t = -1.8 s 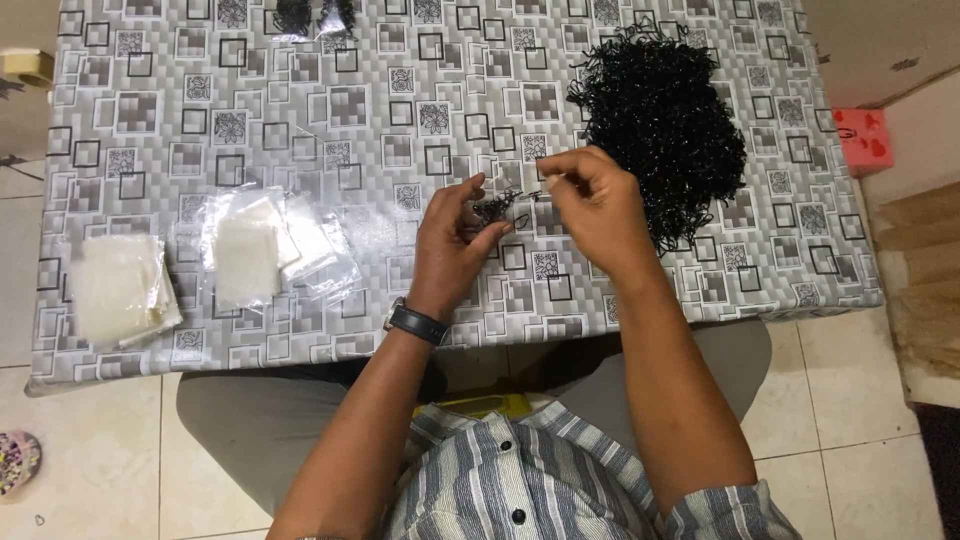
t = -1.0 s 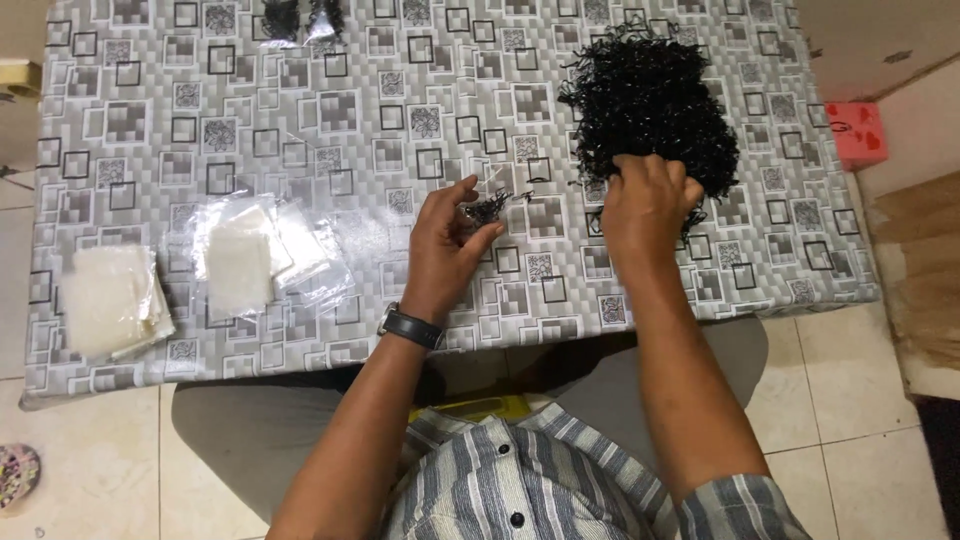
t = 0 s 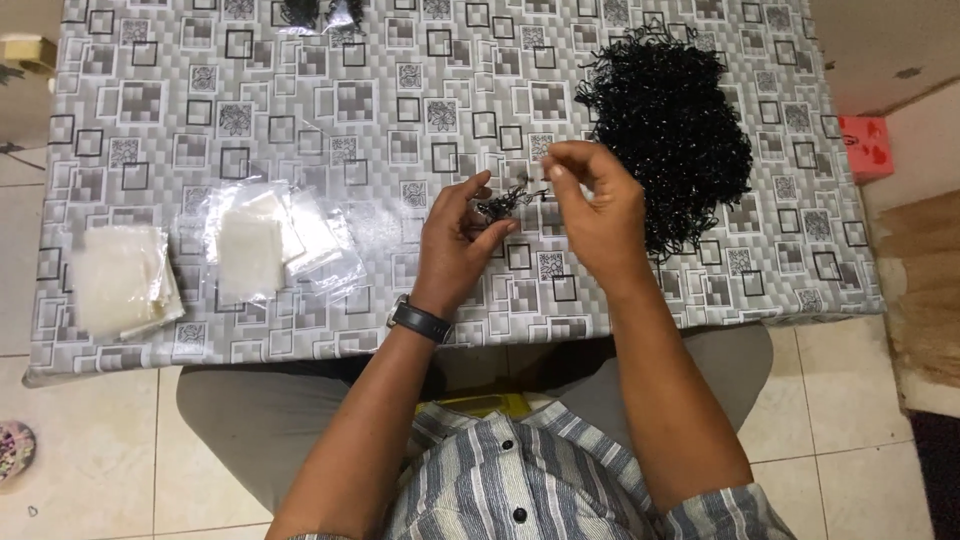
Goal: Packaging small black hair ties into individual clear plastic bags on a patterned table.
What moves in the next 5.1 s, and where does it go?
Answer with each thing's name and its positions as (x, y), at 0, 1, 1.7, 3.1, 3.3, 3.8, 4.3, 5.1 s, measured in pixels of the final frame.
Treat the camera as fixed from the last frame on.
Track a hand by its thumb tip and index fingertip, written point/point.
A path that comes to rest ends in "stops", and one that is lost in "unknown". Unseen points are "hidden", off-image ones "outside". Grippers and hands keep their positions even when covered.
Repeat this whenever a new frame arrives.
left hand: (515, 222)/(487, 170) (513, 223)/(482, 170) (502, 218)/(491, 191) (513, 241)/(511, 203) stops
right hand: (554, 171)/(550, 147) (571, 166)/(558, 138) (626, 182)/(628, 171) (523, 199)/(502, 181) (530, 186)/(504, 159) (521, 203)/(504, 176) (561, 165)/(533, 136) (585, 184)/(584, 171)

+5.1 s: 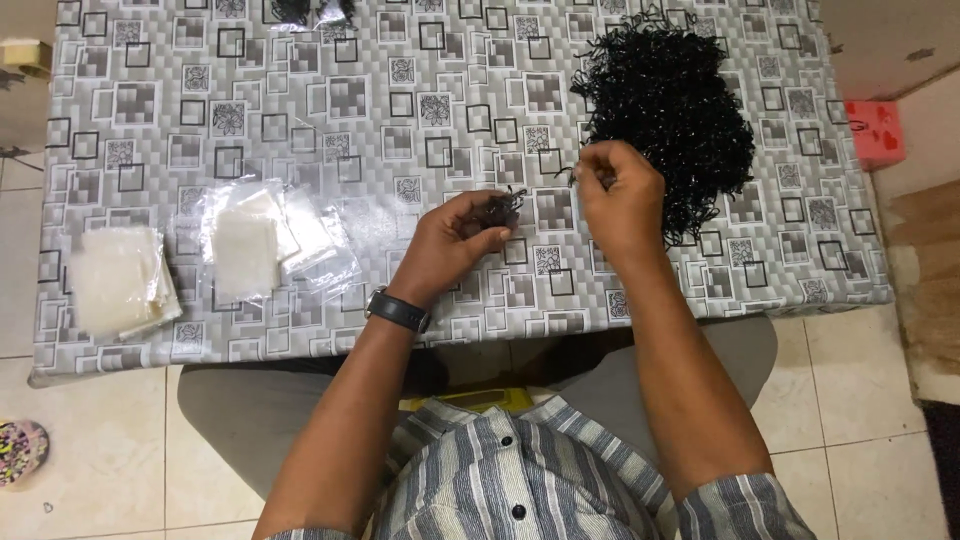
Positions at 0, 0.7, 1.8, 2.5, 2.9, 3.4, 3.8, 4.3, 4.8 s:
small clear plastic bag for hair ties: (499, 212) (498, 210) (428, 106) (399, 6) outside stops
pinch of black hair ties: (571, 172) (514, 200) hidden hidden hidden hidden hidden hidden hidden
left hand: (508, 234)/(503, 194) (508, 233)/(509, 194) (442, 109)/(428, 87) (467, 87)/(441, 42) (462, 66)/(429, 15) (489, 206)/(500, 180) (362, 280)/(352, 258) (330, 267)/(325, 248) (273, 274)/(260, 261)
right hand: (581, 173)/(579, 160) (527, 192)/(501, 163) (527, 195)/(547, 158) (534, 187)/(552, 149) (536, 187)/(554, 150) (543, 186)/(557, 153) (551, 189)/(572, 162) (551, 195)/(568, 170) (552, 194)/(567, 169)

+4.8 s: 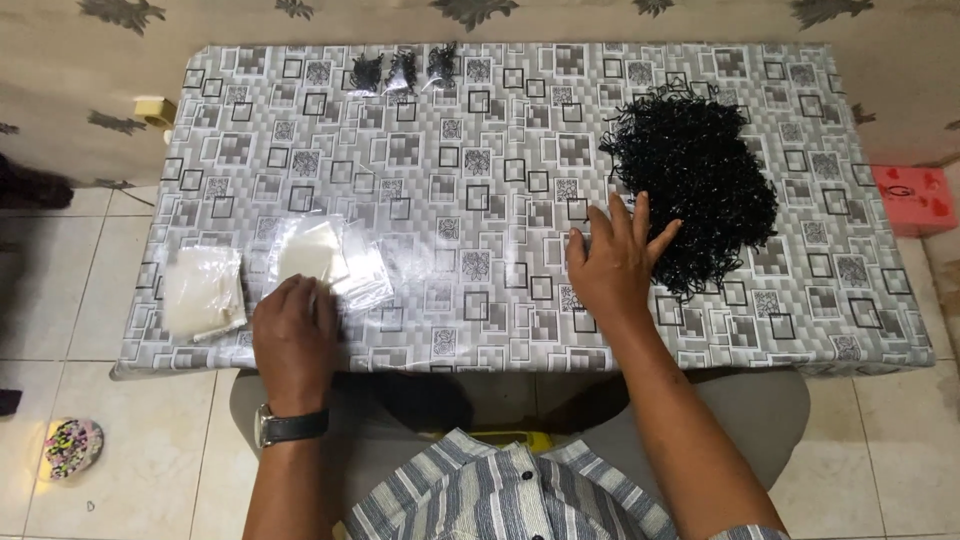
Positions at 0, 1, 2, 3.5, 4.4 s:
small clear plastic bag for hair ties: (318, 285) (435, 257) (541, 247) (525, 217) (535, 221)
left hand: (323, 291)/(314, 279) (433, 243)/(432, 236) (524, 242)/(523, 242) (510, 190)/(533, 195) (550, 253)/(535, 186)
right hand: (575, 235)/(590, 214) (554, 241)/(557, 223) (571, 240)/(572, 229) (542, 218)/(548, 205) (559, 240)/(548, 216)

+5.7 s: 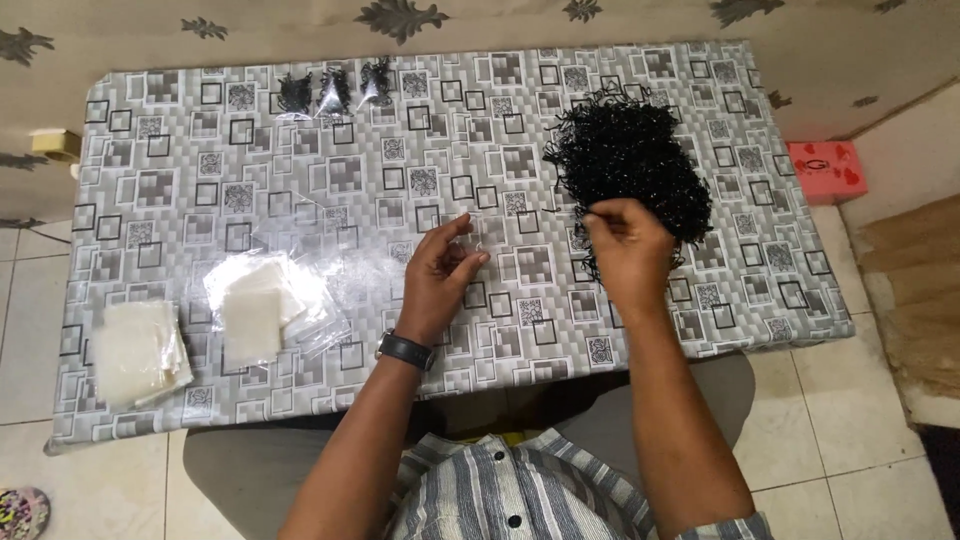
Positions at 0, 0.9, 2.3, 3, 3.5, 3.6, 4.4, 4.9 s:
small clear plastic bag for hair ties: (466, 249) (475, 251) (448, 238) (464, 244) (477, 247) (478, 246) (483, 257) (477, 247)
left hand: (487, 256)/(468, 215) (497, 270)/(475, 217) (468, 252)/(429, 203) (484, 262)/(457, 207) (496, 268)/(476, 216) (494, 267)/(476, 215) (490, 271)/(472, 218) (479, 260)/(469, 239)
right hand: (587, 223)/(593, 212) (502, 230)/(489, 216) (468, 250)/(468, 216) (594, 237)/(594, 227) (505, 233)/(496, 219) (509, 229)/(496, 213) (508, 245)/(488, 196) (493, 269)/(488, 267)

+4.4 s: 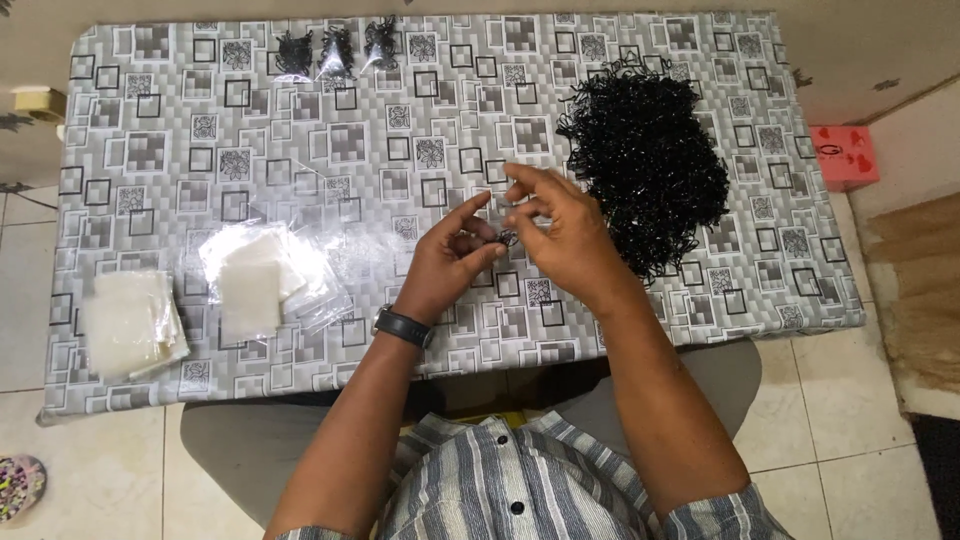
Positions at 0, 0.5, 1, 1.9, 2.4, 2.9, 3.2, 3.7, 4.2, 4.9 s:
left hand: (501, 251)/(484, 194) (491, 239)/(480, 216) (499, 252)/(492, 221) (502, 257)/(502, 221) (500, 260)/(502, 218) (499, 265)/(497, 211) (509, 277)/(494, 202) (506, 268)/(493, 198) (506, 268)/(487, 197) (501, 263)/(475, 193)
right hand: (524, 224)/(505, 171) (504, 248)/(498, 247) (611, 209)/(610, 195) (533, 217)/(520, 206) (531, 229)/(514, 230) (518, 223)/(514, 206) (515, 229)/(511, 210) (515, 228)/(504, 199) (518, 226)/(500, 186) (527, 233)/(498, 181)

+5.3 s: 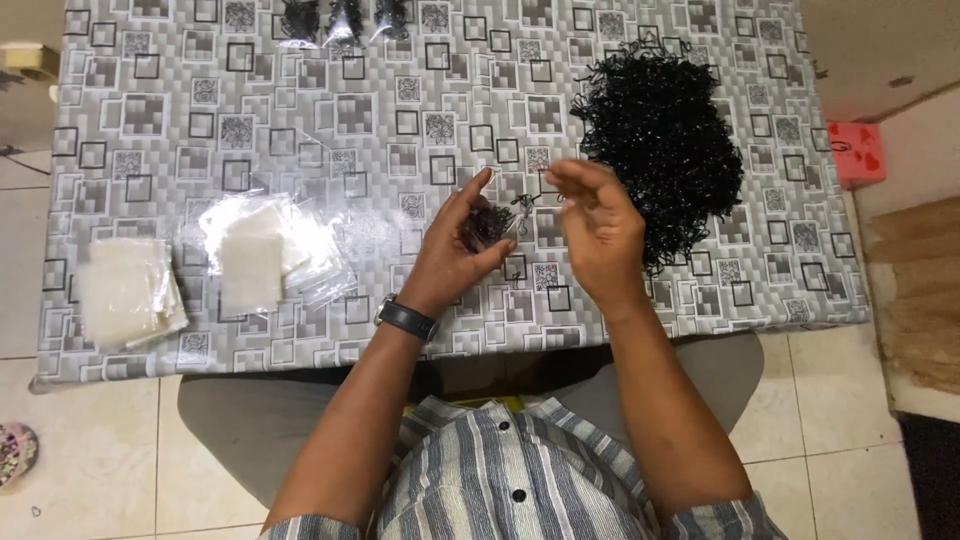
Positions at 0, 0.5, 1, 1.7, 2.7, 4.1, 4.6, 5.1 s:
left hand: (512, 243)/(487, 167) (506, 244)/(477, 166) (510, 246)/(488, 165) (509, 247)/(489, 166) (514, 251)/(498, 173) (495, 226)/(487, 201) (502, 234)/(493, 203) (503, 236)/(505, 189)
right hand: (571, 205)/(560, 163) (543, 215)/(531, 209) (526, 196)/(516, 187) (527, 188)/(515, 179) (531, 211)/(527, 189) (505, 267)/(514, 251) (610, 200)/(622, 179) (564, 189)/(568, 175)

